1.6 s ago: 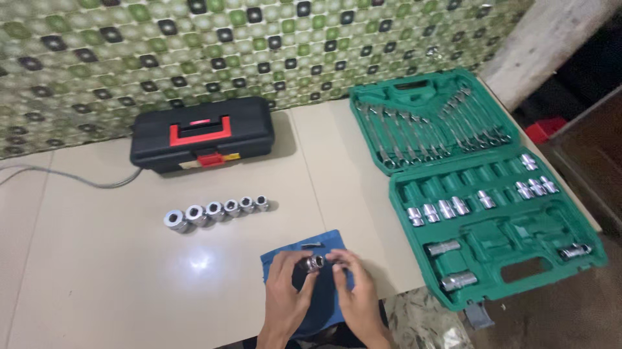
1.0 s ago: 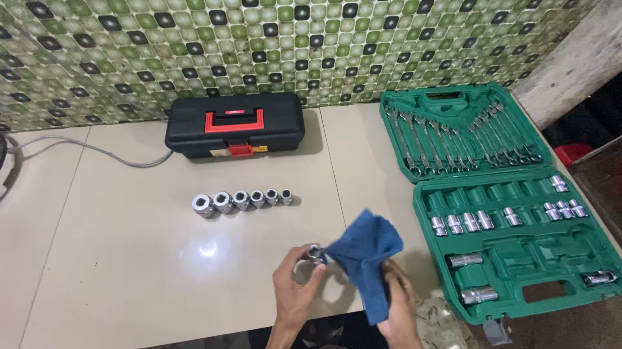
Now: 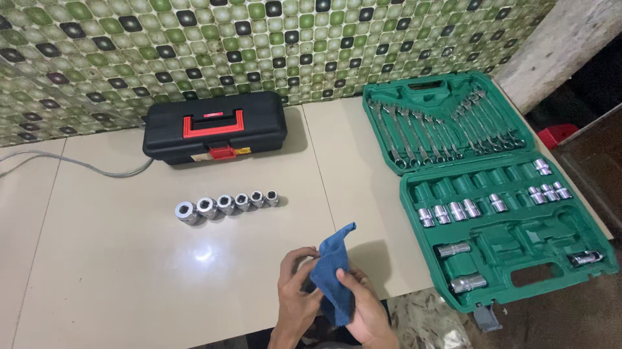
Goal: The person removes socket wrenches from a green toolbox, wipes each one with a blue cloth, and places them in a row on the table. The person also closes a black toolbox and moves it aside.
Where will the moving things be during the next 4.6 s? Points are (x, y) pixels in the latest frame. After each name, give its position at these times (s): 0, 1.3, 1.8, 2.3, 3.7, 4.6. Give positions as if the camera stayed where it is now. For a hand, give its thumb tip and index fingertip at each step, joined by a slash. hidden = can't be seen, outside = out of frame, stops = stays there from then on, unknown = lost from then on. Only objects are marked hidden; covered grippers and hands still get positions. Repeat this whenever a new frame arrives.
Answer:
blue cloth: (333, 273) (346, 274) (331, 273) (346, 275) (358, 272) (358, 272)
chrome socket: hidden (330, 273) (316, 265) (302, 258) (297, 206) (285, 198)
left hand: (330, 281)/(325, 260) (337, 281)/(331, 259) (332, 283)/(325, 254) (314, 265)/(305, 246) (301, 262)/(286, 232) (300, 263)/(290, 234)
right hand: (344, 271)/(333, 263) (345, 273)/(342, 258) (340, 278)/(340, 267) (349, 261)/(362, 245) (293, 213)/(294, 199) (286, 210)/(290, 185)

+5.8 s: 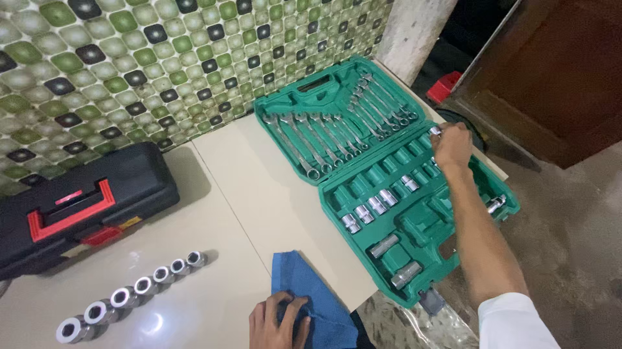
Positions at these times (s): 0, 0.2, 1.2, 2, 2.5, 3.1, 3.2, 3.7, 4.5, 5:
blue cloth: (309, 299) (309, 299) (309, 299) (288, 316) (286, 323) (297, 318) (276, 333) (284, 325) (288, 303) (263, 347)
chrome socket: (435, 132) (439, 127) (238, 326) (253, 326) (246, 337) (243, 332) (243, 335) outside (238, 340) (241, 345)
left hand: (306, 320)/(304, 297) (304, 317)/(303, 295) (255, 325)/(242, 304) (264, 326)/(255, 305) (264, 331)/(255, 311) (266, 329)/(249, 309) (267, 332)/(252, 309) (273, 333)/(252, 317) (259, 334)/(243, 317) (261, 343)/(256, 310)
right hand: (434, 136)/(439, 127) (432, 131)/(439, 124) (282, 320)/(282, 295) (288, 315)/(284, 295) (281, 315)/(272, 304) (289, 302)/(283, 298) (280, 318)/(280, 303) (281, 307)/(275, 303) (301, 291)/(289, 289) (266, 345)/(270, 327)

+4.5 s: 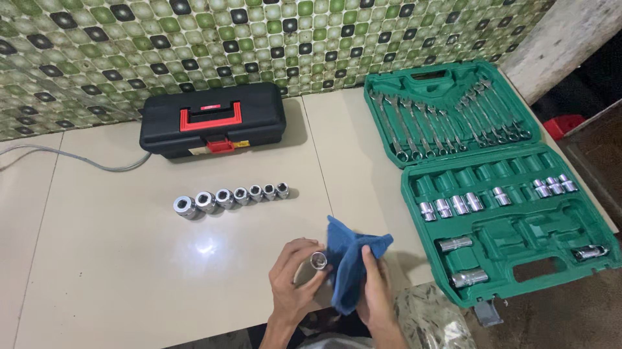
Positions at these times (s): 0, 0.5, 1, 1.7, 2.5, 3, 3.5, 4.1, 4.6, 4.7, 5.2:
blue cloth: (350, 260) (330, 280) (332, 283) (346, 269) (346, 269) (346, 269) (346, 269) (368, 238) (370, 245) stops
chrome socket: (319, 261) (320, 266) (321, 271) (315, 257) (303, 194) (296, 190) stops
left hand: (328, 268)/(322, 247) (326, 278)/(331, 248) (338, 276)/(325, 257) (319, 264)/(310, 233) (343, 286)/(335, 267) (340, 285)/(332, 270) (337, 279)/(330, 268) (333, 255)/(326, 249) (356, 305)/(350, 289) (357, 305)/(352, 289) (359, 304)/(356, 291)
right hand: (366, 253)/(353, 249) (330, 280)/(336, 269) (342, 274)/(336, 266) (326, 278)/(332, 248) (301, 201)/(301, 188) (296, 197)/(295, 184) (301, 201)/(301, 180) (391, 257)/(379, 240) (416, 246)/(408, 227) (428, 231)/(419, 209) (432, 230)/(424, 206)

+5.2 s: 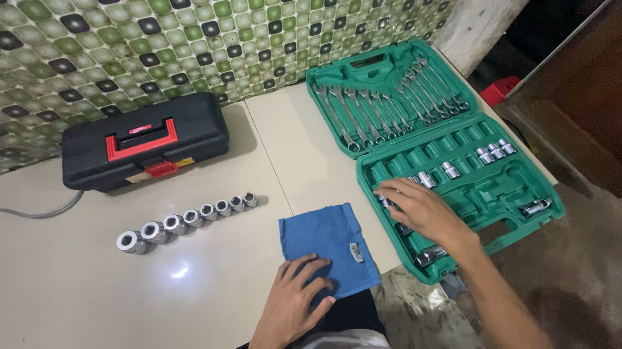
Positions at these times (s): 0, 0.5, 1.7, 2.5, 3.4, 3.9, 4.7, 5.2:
blue cloth: (328, 248) (328, 248) (308, 273) (304, 273) (320, 273) (315, 269) (316, 282) (321, 264)
chrome socket: (385, 199) (335, 272) (294, 256) (296, 268) (300, 267) (302, 267) (305, 267) (142, 282)
left hand: (331, 300)/(326, 287) (330, 281)/(327, 259) (299, 266)/(293, 250) (309, 272)/(295, 258) (314, 275)/(305, 256) (311, 272)/(303, 254) (311, 277)/(300, 256) (149, 287)/(133, 271)
right hand: (390, 212)/(379, 191) (342, 271)/(343, 253) (333, 265)/(319, 253) (323, 274)/(315, 257) (328, 255)/(319, 253) (330, 258)/(326, 251) (329, 261)/(320, 259) (341, 241)/(327, 234)

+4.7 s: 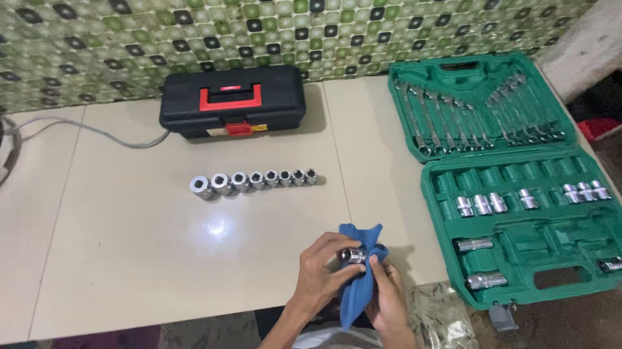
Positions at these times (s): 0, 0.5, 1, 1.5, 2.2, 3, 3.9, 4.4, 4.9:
blue cloth: (360, 273) (369, 258) (365, 259) (343, 259) (356, 244) (355, 237) (352, 259) (333, 276) (338, 279)
chrome socket: (352, 256) (202, 229) (203, 215) stops
chrome socket: (465, 207) (465, 207) (465, 207) (465, 207) (465, 207) (388, 243) (324, 249) (328, 251) (333, 255)
left hand: (359, 267)/(353, 243) (212, 234)/(203, 217) (206, 220)/(199, 206) (207, 232)/(187, 213) (377, 287)/(373, 256) (369, 273)/(369, 241) (326, 261)/(321, 244) (333, 261)/(329, 241) (336, 263)/(328, 245)
right hand: (374, 259)/(364, 255) (390, 243)/(376, 233) (383, 242)/(371, 235) (360, 248)/(365, 232) (482, 223)/(476, 197) (399, 253)/(397, 233) (363, 253)/(356, 248) (342, 260)/(340, 245) (346, 259)/(340, 248)

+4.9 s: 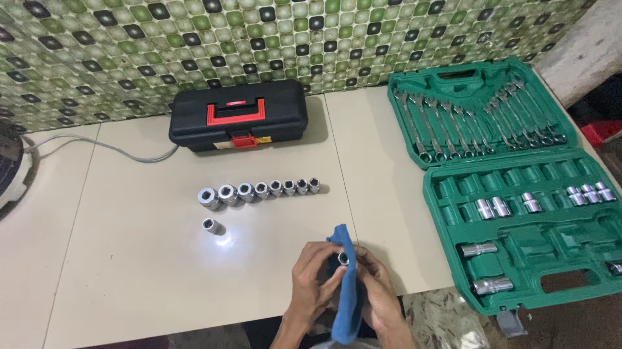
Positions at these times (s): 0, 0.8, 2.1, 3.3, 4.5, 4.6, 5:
blue cloth: (347, 283) (346, 279) (331, 282) (335, 262) (357, 274) (366, 274) (373, 274)
chrome socket: (342, 259) hidden hidden (225, 215) (222, 223) stops
left hand: (346, 267)/(337, 248) (343, 272)/(342, 257) (331, 272)/(319, 250) (227, 224)/(219, 208) (354, 269)/(361, 252) (362, 267)/(369, 250) (369, 267)/(374, 250)
right hand: (355, 264)/(349, 252) (356, 270)/(353, 249) (341, 263)/(335, 257) (234, 227)/(226, 205) (381, 272)/(380, 259) (427, 250)/(424, 237) (501, 222)/(488, 192)

